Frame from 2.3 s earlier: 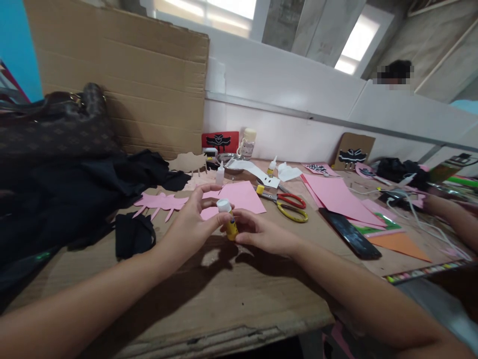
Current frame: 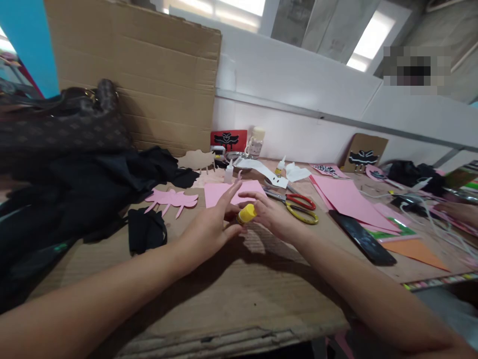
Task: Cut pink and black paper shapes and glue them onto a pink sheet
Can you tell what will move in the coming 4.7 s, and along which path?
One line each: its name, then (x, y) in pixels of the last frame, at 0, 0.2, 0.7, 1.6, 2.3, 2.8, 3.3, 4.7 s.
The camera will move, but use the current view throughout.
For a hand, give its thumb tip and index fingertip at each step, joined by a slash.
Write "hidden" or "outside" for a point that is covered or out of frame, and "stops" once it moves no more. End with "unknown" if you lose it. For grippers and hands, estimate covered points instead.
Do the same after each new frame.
yellow glue stick: (242, 216) (243, 217) (273, 184) hidden (245, 180) stops
yellow glue stick cap: (249, 212) (249, 213) (276, 182) hidden (237, 179) stops
pink paper sheet: (234, 193) (234, 193) (241, 199) (237, 255) stops
small black wing-shaped cutout: hidden hidden hidden (238, 204) (241, 192) (243, 196) (234, 226) (236, 221)
left hand: (244, 228)/(239, 182) (242, 226)/(241, 179) (240, 236)/(236, 195) (237, 223)/(236, 208) (231, 208)/(235, 195) (231, 208)/(230, 202) (232, 219)/(225, 226) (231, 217)/(224, 226)
right hand: (248, 200)/(237, 196) (246, 210)/(227, 206) (275, 175)/(268, 179) unknown

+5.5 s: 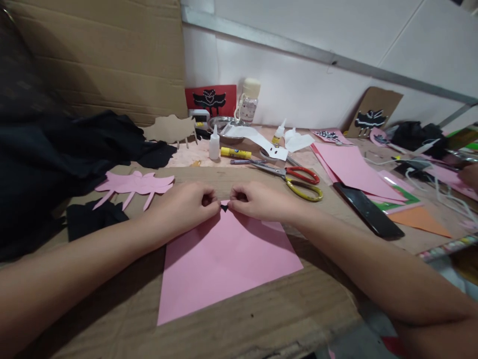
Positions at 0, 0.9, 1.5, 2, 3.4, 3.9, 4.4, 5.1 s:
pink paper sheet: (226, 256) (226, 256) (232, 249) (228, 250) stops
left hand: (218, 203)/(210, 211) (216, 206)/(213, 212) (197, 251)/(213, 243) (196, 261)/(214, 250) unknown
right hand: (229, 205)/(236, 208) (232, 204)/(235, 207) (240, 203)/(242, 203) (241, 222)/(231, 210) (240, 226)/(233, 208) (237, 233)/(222, 218) (237, 231)/(230, 211) (239, 234)/(235, 207)

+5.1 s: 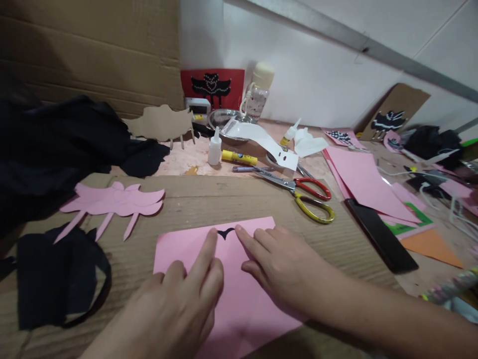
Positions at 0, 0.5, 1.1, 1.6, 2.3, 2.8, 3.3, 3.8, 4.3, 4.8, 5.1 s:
left hand: (191, 292)/(211, 269) (195, 286)/(202, 275) unknown
right hand: (239, 264)/(236, 230) (240, 262)/(236, 230) (244, 264)/(237, 231) (237, 267)/(231, 232) (244, 262)/(239, 240) (238, 269)/(229, 239) (237, 270)/(222, 232) (236, 268)/(221, 240) (235, 264)/(224, 228) (233, 269)/(221, 237) (235, 275)/(227, 252)

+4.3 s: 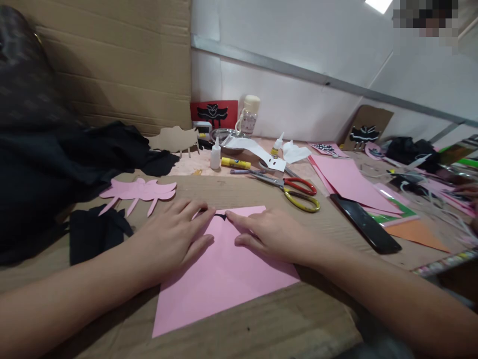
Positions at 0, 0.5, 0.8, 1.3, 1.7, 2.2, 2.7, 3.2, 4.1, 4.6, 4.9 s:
left hand: (212, 234)/(215, 213) (212, 233)/(215, 213) (211, 233)/(220, 216) (212, 233)/(218, 215) (212, 233)/(219, 216) (211, 233)/(217, 217) (211, 233)/(216, 217) (210, 233)/(215, 217) (149, 190)/(141, 172) (139, 195)/(142, 186) (143, 196)/(149, 175)
right hand: (234, 241)/(224, 215) (232, 244)/(222, 222) (233, 248)/(226, 234) (235, 238)/(230, 218) (235, 234)/(230, 208) (241, 227)/(246, 212) (243, 227)/(244, 201) (240, 230)/(241, 203) (243, 233)/(247, 212) (247, 231)/(244, 211) (246, 225)/(246, 220)

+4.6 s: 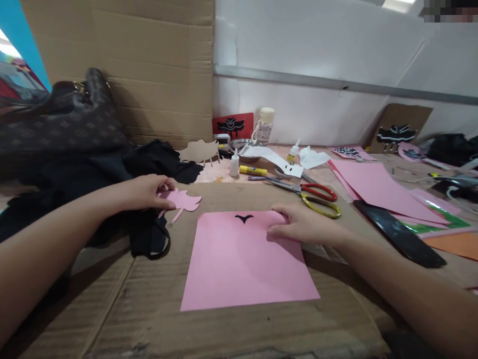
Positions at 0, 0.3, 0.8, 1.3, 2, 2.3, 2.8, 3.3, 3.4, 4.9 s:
pink paper sheet: (246, 257) (243, 260) (243, 267) (244, 274) stops
pink cutout with three prongs: (176, 200) (178, 200) (179, 200) (178, 196) (213, 218) (235, 247) (238, 233) (240, 241) (245, 239) (242, 229)
black fabric scrap with a thin strip: (149, 234) (149, 234) (149, 234) (149, 234) (157, 249) (151, 226) (145, 218) (149, 230) stops
left hand: (174, 200)/(175, 192) (176, 200)/(180, 183) (181, 201)/(187, 189) (183, 200)/(180, 188) (218, 205)/(217, 201) (243, 232)/(245, 224) (197, 259)/(195, 259) (199, 223)/(213, 222) (223, 251)/(236, 242) unknown
right hand: (265, 234)/(261, 215) (264, 228)/(264, 223) (264, 230)/(261, 221) (253, 227)/(239, 221) (253, 227)/(245, 209) (259, 261)/(240, 266) (270, 242)/(259, 235) (259, 253)/(254, 253) (258, 252)/(253, 251) (261, 237)/(253, 245)

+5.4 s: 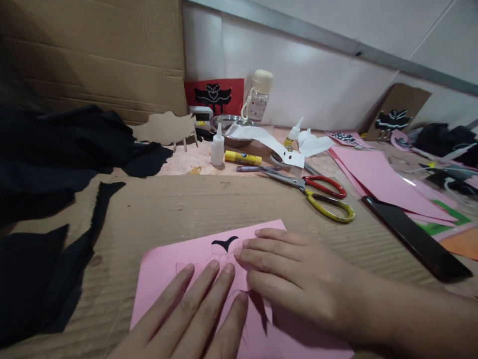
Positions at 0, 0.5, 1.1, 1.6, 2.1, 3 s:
right hand: (260, 286)/(246, 283) (258, 279)/(243, 273) (255, 280)/(243, 274) (260, 284)/(241, 268) stops

